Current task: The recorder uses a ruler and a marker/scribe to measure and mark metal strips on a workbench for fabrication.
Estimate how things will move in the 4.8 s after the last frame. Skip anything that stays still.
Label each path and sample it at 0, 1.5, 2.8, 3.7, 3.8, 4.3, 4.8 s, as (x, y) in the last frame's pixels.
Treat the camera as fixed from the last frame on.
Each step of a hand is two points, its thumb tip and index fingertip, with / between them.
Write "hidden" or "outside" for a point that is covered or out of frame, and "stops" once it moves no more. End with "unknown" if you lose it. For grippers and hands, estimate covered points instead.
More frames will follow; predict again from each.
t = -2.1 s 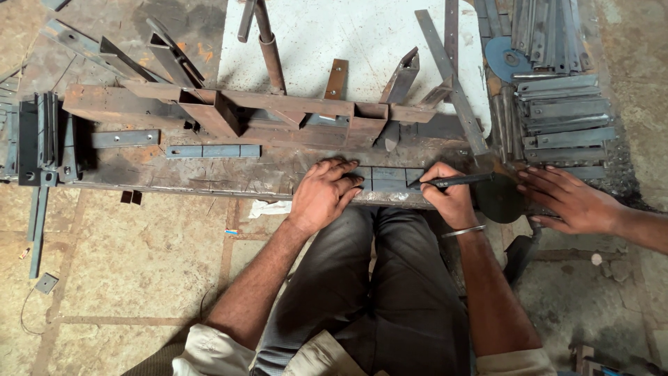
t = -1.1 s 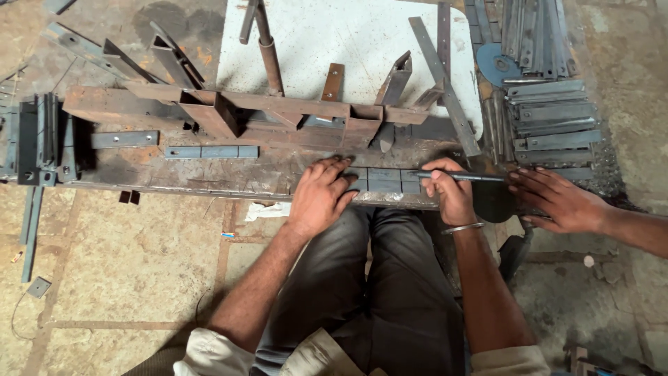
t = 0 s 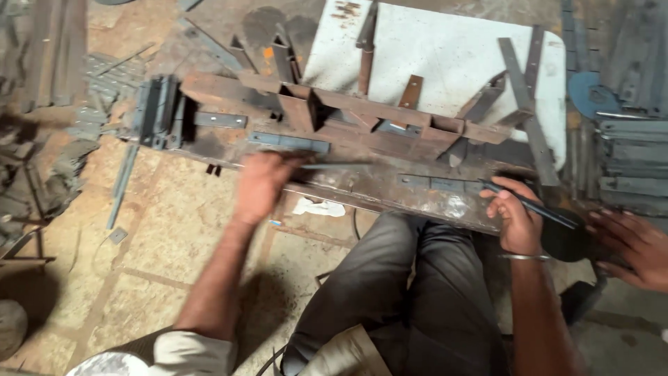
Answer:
black marker pen: (528, 204) (630, 212) (431, 236) (476, 239) (477, 242) (477, 236) (486, 234)
gray metal strip with hole: (329, 167) (310, 149) stops
gray metal strip with hole: hidden hidden (470, 216) (441, 205) (443, 206) (441, 200) (439, 198)
left hand: (288, 174)/(301, 160) (423, 199)/(418, 183) (391, 182)/(393, 169) (395, 201)/(396, 187) (398, 203)/(398, 189) (400, 197)/(398, 187) (402, 196)/(394, 181)
right hand: (505, 194)/(497, 180) (626, 219)/(632, 187) (438, 219)/(428, 209) (465, 225)/(482, 212) (469, 223)/(486, 213) (472, 216)/(487, 206) (475, 215)/(492, 203)

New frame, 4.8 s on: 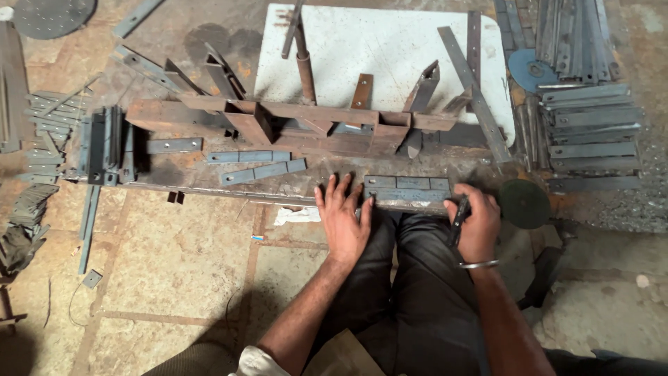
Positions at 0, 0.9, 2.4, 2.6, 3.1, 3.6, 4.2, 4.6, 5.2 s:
black marker pen: (459, 220) (471, 219) (440, 181) (439, 181) (438, 181) (438, 181) (438, 182) (487, 182) (473, 185)
gray metal strip with hole: (407, 194) (406, 195) (384, 191) (385, 192) (384, 192) (383, 192) (382, 191) (407, 189) (408, 189)
left hand: (370, 200)/(360, 186) (366, 197)/(357, 184) (384, 200)/(383, 186) stops
right hand: (445, 204)/(459, 189) (452, 200)/(464, 185) (412, 187)/(414, 183) (412, 186)/(413, 184) (411, 185)/(413, 183) (412, 189)/(412, 186) (412, 195)/(413, 192) (459, 185)/(460, 182) (444, 187)/(446, 184)

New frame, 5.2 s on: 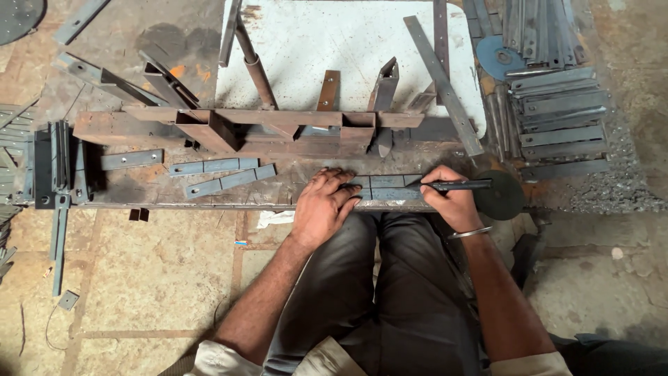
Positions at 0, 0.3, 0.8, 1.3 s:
black marker pen: (451, 185) (451, 184) (449, 185) (466, 178)
right hand: (422, 188)/(424, 185) (423, 190)/(423, 187) (422, 192)/(422, 189) (442, 180)/(440, 178)

